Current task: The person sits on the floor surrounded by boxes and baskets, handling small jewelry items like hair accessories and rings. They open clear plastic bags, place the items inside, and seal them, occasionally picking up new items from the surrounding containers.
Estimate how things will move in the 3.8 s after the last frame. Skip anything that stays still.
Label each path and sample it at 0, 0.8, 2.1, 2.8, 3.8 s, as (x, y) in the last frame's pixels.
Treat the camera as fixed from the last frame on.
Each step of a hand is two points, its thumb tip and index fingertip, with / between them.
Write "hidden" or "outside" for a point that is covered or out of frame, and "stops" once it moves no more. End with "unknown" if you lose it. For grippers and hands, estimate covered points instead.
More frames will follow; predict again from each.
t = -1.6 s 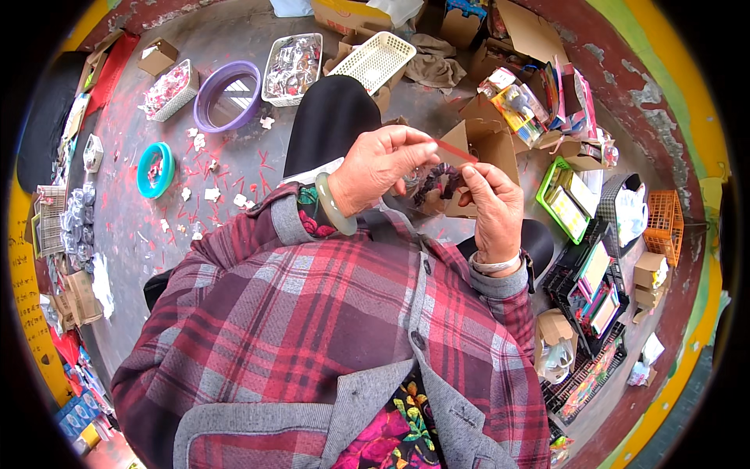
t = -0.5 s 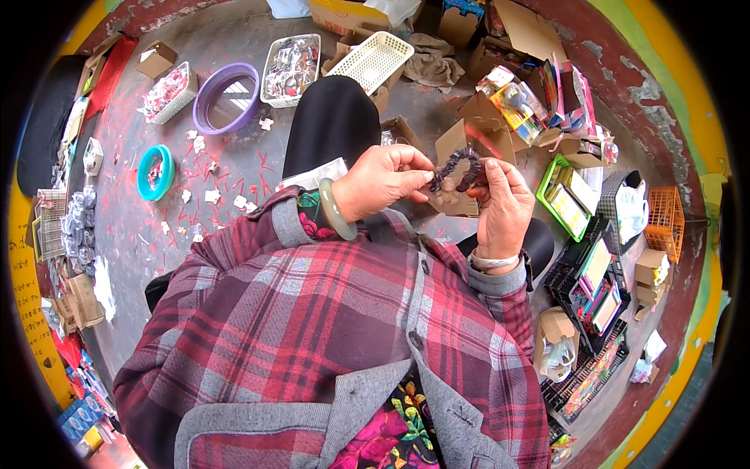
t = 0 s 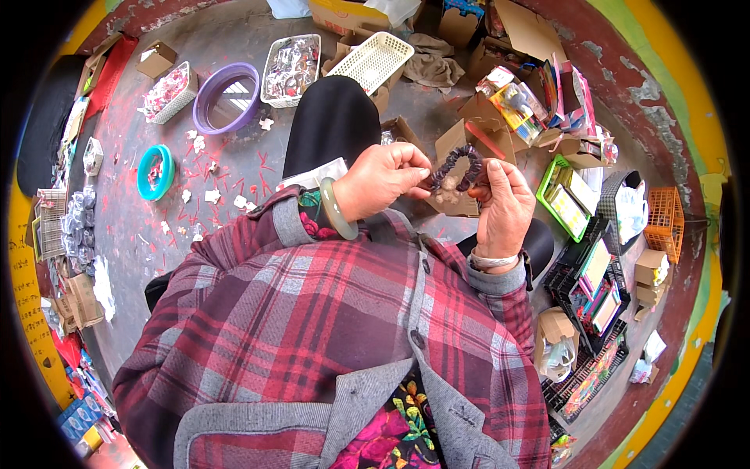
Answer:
clear bag with dark purple hair tie: (456, 171) (436, 176) (436, 188) stops
red peel-off strip: (484, 140) (453, 149) (444, 162) (469, 177) hidden
left hand: (427, 172)/(431, 169) (430, 148)/(442, 151) (439, 172)/(451, 172) (440, 173)/(450, 178) (425, 158)/(439, 164)
right hand: (498, 164)/(487, 160) (471, 167)/(459, 165) (452, 172)/(453, 164) (483, 171)/(482, 167) (555, 286)/(557, 282)

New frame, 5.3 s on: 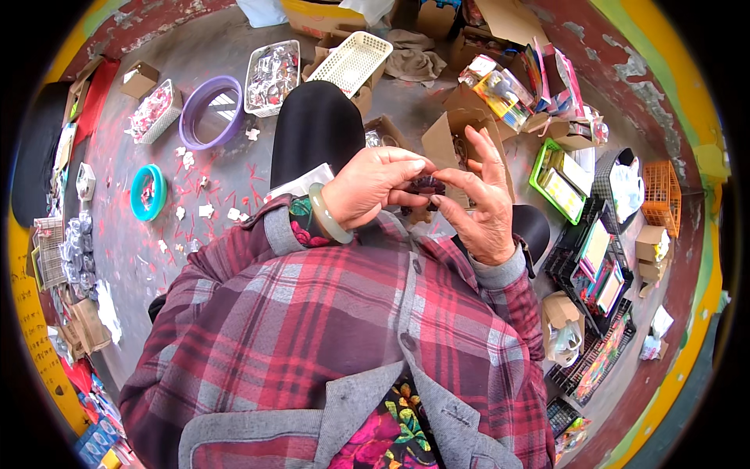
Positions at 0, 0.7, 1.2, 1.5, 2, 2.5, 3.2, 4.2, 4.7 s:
clear bag with dark purple hair tie: (424, 190) (424, 193) (433, 191) (426, 197) (423, 204) (425, 205) (422, 204) (426, 185) (431, 193)
right hand: (441, 200)/(443, 175) (439, 188)/(448, 165) (448, 182)/(445, 173) (447, 183)/(444, 174) (448, 183)/(444, 169) (455, 187)/(447, 182) (451, 195)/(441, 187) (464, 167)/(458, 153) (448, 178)/(447, 176)

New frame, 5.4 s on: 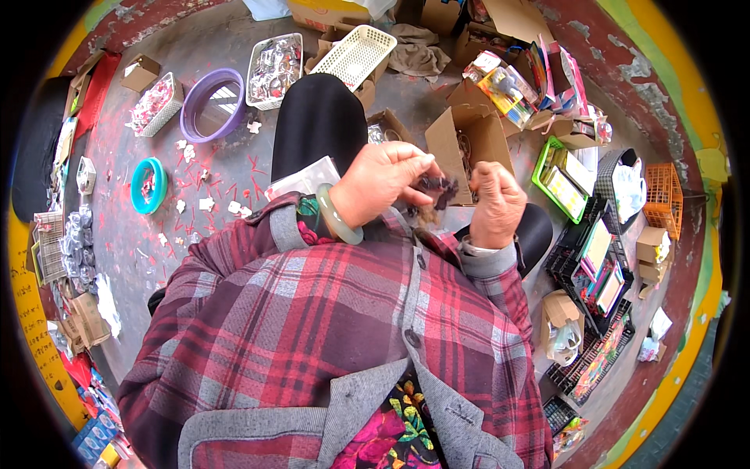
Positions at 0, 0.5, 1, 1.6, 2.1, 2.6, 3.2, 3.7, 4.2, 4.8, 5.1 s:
clear bag with dark purple hair tie: (432, 196) (434, 189) (444, 193) (437, 201) (455, 196) (451, 191) (444, 193) (434, 195) (444, 143) (403, 157) (396, 160)
left hand: (427, 159)/(437, 168) (423, 154)/(436, 162) (441, 166)/(443, 160) (434, 181)/(430, 179) (418, 158)/(413, 163) (438, 166)/(441, 165) (434, 159)/(438, 164) (428, 164)/(434, 171) (397, 123)/(410, 119) (302, 123)/(323, 121) (278, 129)/(293, 126)
right hand: (484, 165)/(477, 182) (462, 172)/(456, 162) (467, 171)/(461, 169) (458, 180)/(458, 179) (489, 173)/(483, 174) (483, 169)/(476, 166) (479, 167)/(469, 167) (487, 163)/(478, 163) (461, 164)/(453, 157) (417, 162)/(416, 162) (411, 163)/(410, 168)

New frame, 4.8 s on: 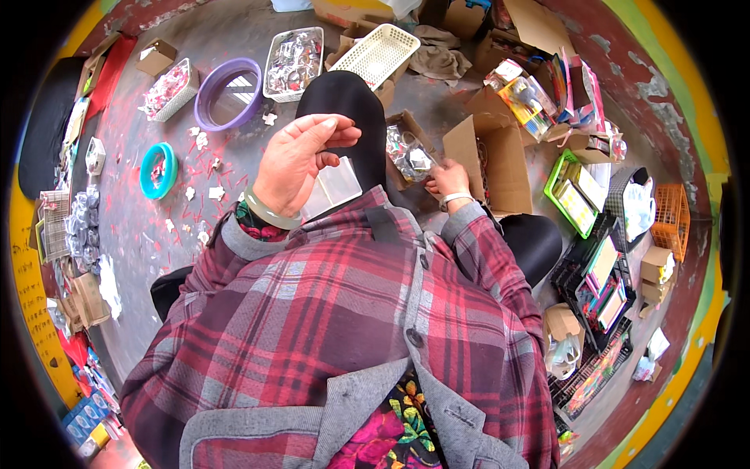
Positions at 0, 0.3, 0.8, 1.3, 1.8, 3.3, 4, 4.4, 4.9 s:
stack of clear plastic bags: (332, 188) (332, 188) (300, 191) (296, 198) (298, 199) (298, 201) (291, 203) stops
left hand: (325, 122)/(346, 121) (299, 126)/(315, 124) (274, 159)/(279, 158) (286, 175)/(295, 175) (291, 178)/(297, 176) stops
right hand: (434, 167)/(433, 166) (428, 167)/(426, 172) (353, 185)/(370, 183) (357, 182)/(366, 183) (370, 177)/(376, 181) (364, 186)/(355, 182) (361, 186)/(367, 181) (360, 185)/(363, 179) (357, 176)/(368, 177)

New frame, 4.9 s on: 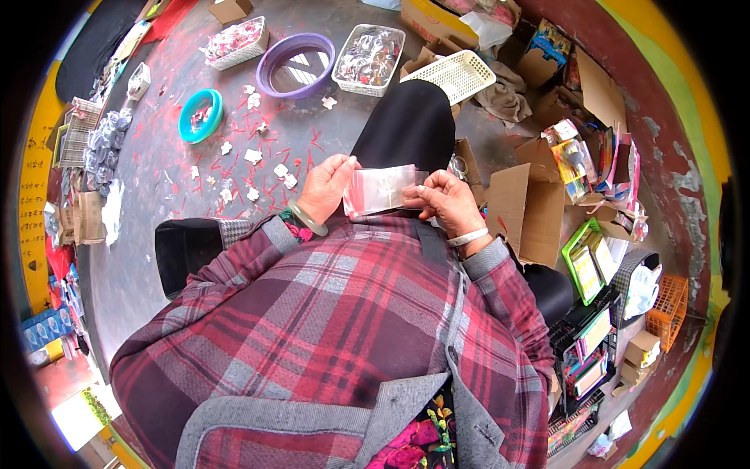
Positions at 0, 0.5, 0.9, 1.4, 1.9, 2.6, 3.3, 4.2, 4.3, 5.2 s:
empty clear bag with red strip: (389, 189) (390, 189) (394, 190) (418, 191) (463, 180) (501, 189) (515, 211) (511, 216) (509, 216) (506, 222)
left hand: (354, 167)/(358, 168) (354, 180)/(361, 167) (353, 181)/(360, 166) (352, 180)/(360, 167) (351, 183)/(359, 163) (480, 173)/(480, 175) (497, 192)/(499, 196) (495, 203)/(496, 199) (494, 205)/(497, 200) (496, 210)/(495, 207)
right hand: (417, 185)/(426, 190) (422, 185)/(424, 187) (427, 187)/(420, 182) (449, 188)/(441, 184) (496, 188)/(489, 181) (544, 210)/(535, 198) (546, 238)/(538, 226) unknown

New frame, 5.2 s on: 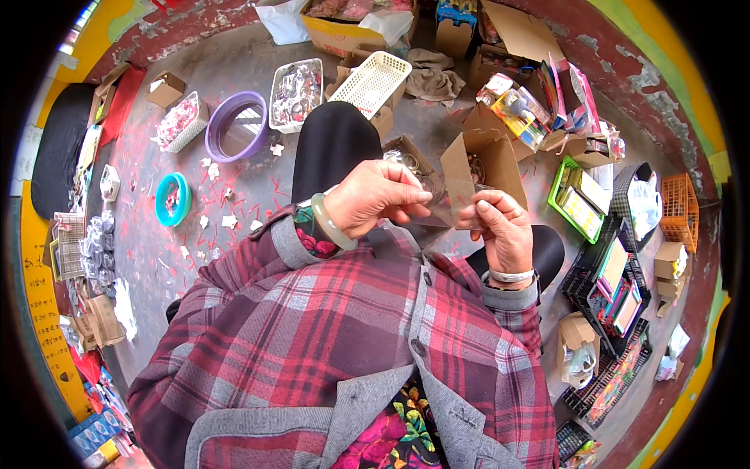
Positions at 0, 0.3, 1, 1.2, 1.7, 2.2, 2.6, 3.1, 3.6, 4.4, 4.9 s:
empty clear bag with red strip: (441, 200) (437, 199) (438, 203) (442, 201) (429, 199) (419, 223) (417, 219) (427, 209) (423, 207) stops
left hand: (422, 193)/(422, 191) (426, 198)/(417, 193) (423, 194)/(414, 190) (430, 199)/(421, 201) (420, 198)/(411, 196) (416, 210)/(412, 204) (411, 201)/(409, 193) (430, 203)/(431, 185) (425, 193)/(430, 196) (415, 188)/(422, 192) (417, 192)/(422, 192)
right hand: (486, 203)/(475, 197) (478, 203)/(468, 197) (480, 198)/(464, 197) (480, 196)/(466, 194) (468, 205)/(474, 179) (430, 224)/(437, 223) (427, 231)/(437, 234) (440, 213)/(448, 215) (430, 224)/(433, 223) (471, 180)/(471, 177) (481, 176)/(483, 175)

